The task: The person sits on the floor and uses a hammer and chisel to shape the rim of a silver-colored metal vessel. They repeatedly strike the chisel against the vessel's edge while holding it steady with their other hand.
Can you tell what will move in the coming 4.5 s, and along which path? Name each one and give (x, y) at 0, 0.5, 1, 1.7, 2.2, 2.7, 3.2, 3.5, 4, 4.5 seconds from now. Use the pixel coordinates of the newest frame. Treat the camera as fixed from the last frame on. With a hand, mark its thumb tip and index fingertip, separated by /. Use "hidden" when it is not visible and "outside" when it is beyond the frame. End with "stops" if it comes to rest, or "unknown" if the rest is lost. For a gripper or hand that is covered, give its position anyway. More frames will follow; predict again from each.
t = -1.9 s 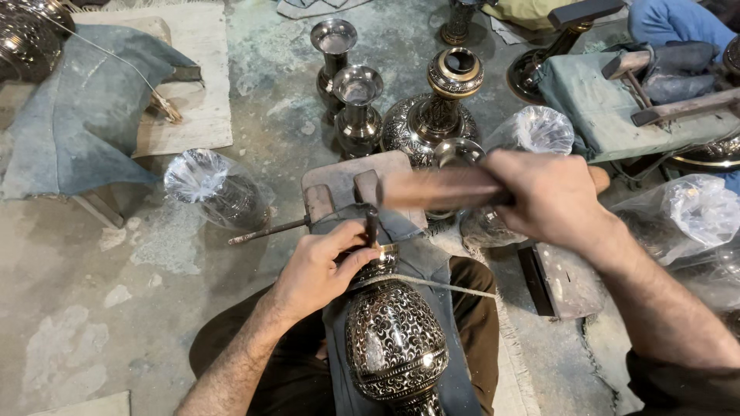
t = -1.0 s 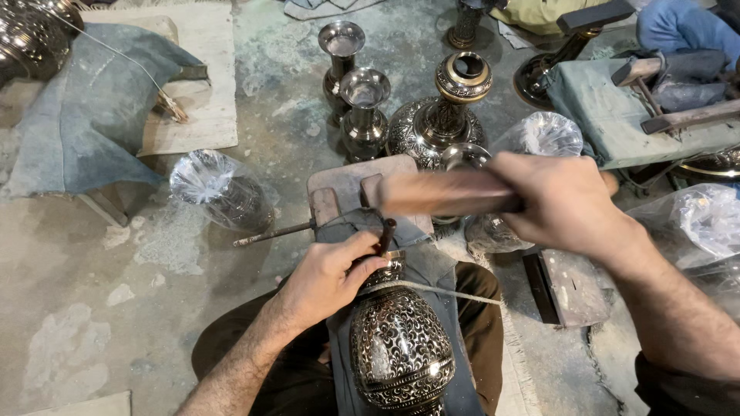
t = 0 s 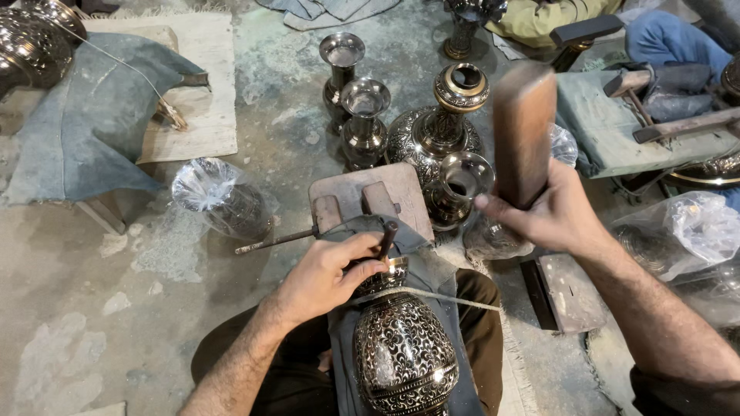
wooden mallet stick: (523, 150) (476, 167) (467, 245) (477, 211) (479, 218) (487, 209) (470, 239) (470, 214) (472, 207) (483, 202)
small metal chisel: (386, 242) (375, 248) (372, 248) (378, 253) (384, 253) (390, 249) (385, 245) (377, 252) (382, 247) (387, 245)
left hand: (381, 268)/(385, 244) (376, 271)/(374, 250) (374, 269)/(377, 247) (378, 273)/(373, 257) (380, 274)/(378, 255) (381, 274)/(388, 248) (382, 270)/(386, 251) (379, 266)/(374, 245) stops
right hand: (488, 212)/(496, 183) (486, 210)/(478, 182) (478, 245)/(473, 227) (499, 229)/(500, 201) (506, 227)/(504, 204) (513, 226)/(507, 197) (481, 241)/(473, 224) (477, 226)/(471, 183) (484, 224)/(487, 208) (506, 223)/(498, 203)

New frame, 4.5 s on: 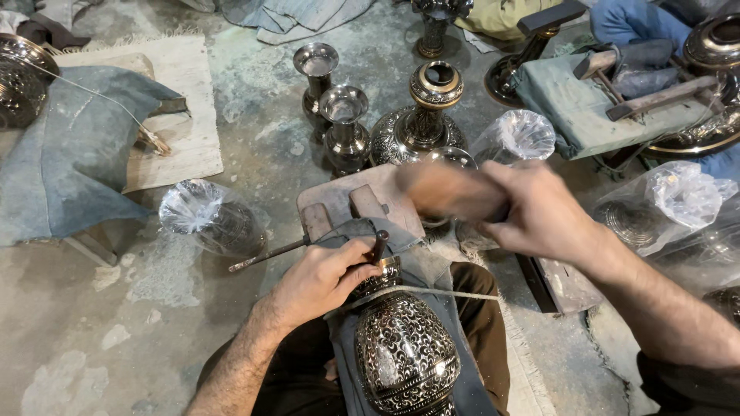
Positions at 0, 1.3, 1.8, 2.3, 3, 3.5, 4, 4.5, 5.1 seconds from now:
wooden mallet stick: (468, 194) (462, 209) (468, 208) (484, 198) (493, 195) (496, 179) (467, 214) (469, 214) (475, 211)
small metal chisel: (379, 247) (379, 250) (382, 249) (385, 247) (385, 239) (389, 242) (389, 245) (393, 242) (395, 239)
left hand: (375, 273)/(371, 253) (377, 269)/(374, 247) (377, 273)/(374, 251) (378, 274)/(379, 252) (379, 265)/(380, 243) (383, 266)/(380, 245) (385, 268)/(383, 245) stops
right hand: (493, 213)/(482, 194) (471, 223)/(468, 190) (479, 234)/(472, 205) (481, 232)/(473, 208) (477, 227)/(485, 204) (456, 227)/(465, 211) (474, 232)/(470, 205) (477, 229)/(480, 213) (479, 232)/(475, 204)

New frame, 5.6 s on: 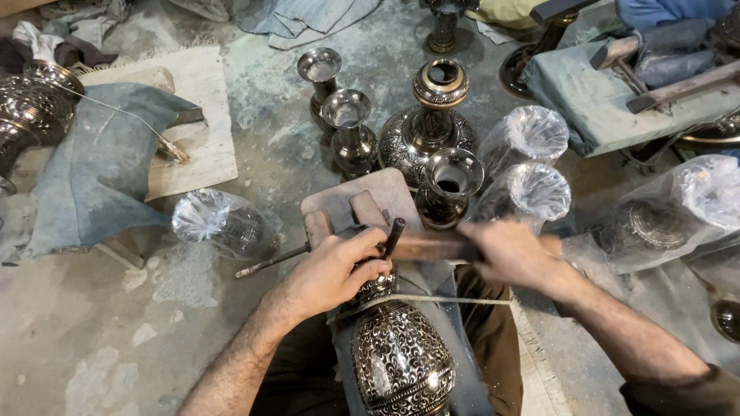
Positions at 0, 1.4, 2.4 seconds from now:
small metal chisel: (392, 239) (320, 303) hidden
engraved metal vase: (400, 356) (398, 347) (453, 289)
thin pale cord: (424, 298) (422, 288) (365, 328)
left hand: (388, 265)/(390, 243) (340, 278)/(334, 278) unknown
right hand: (477, 251)/(464, 229) outside (471, 265)/(448, 194)

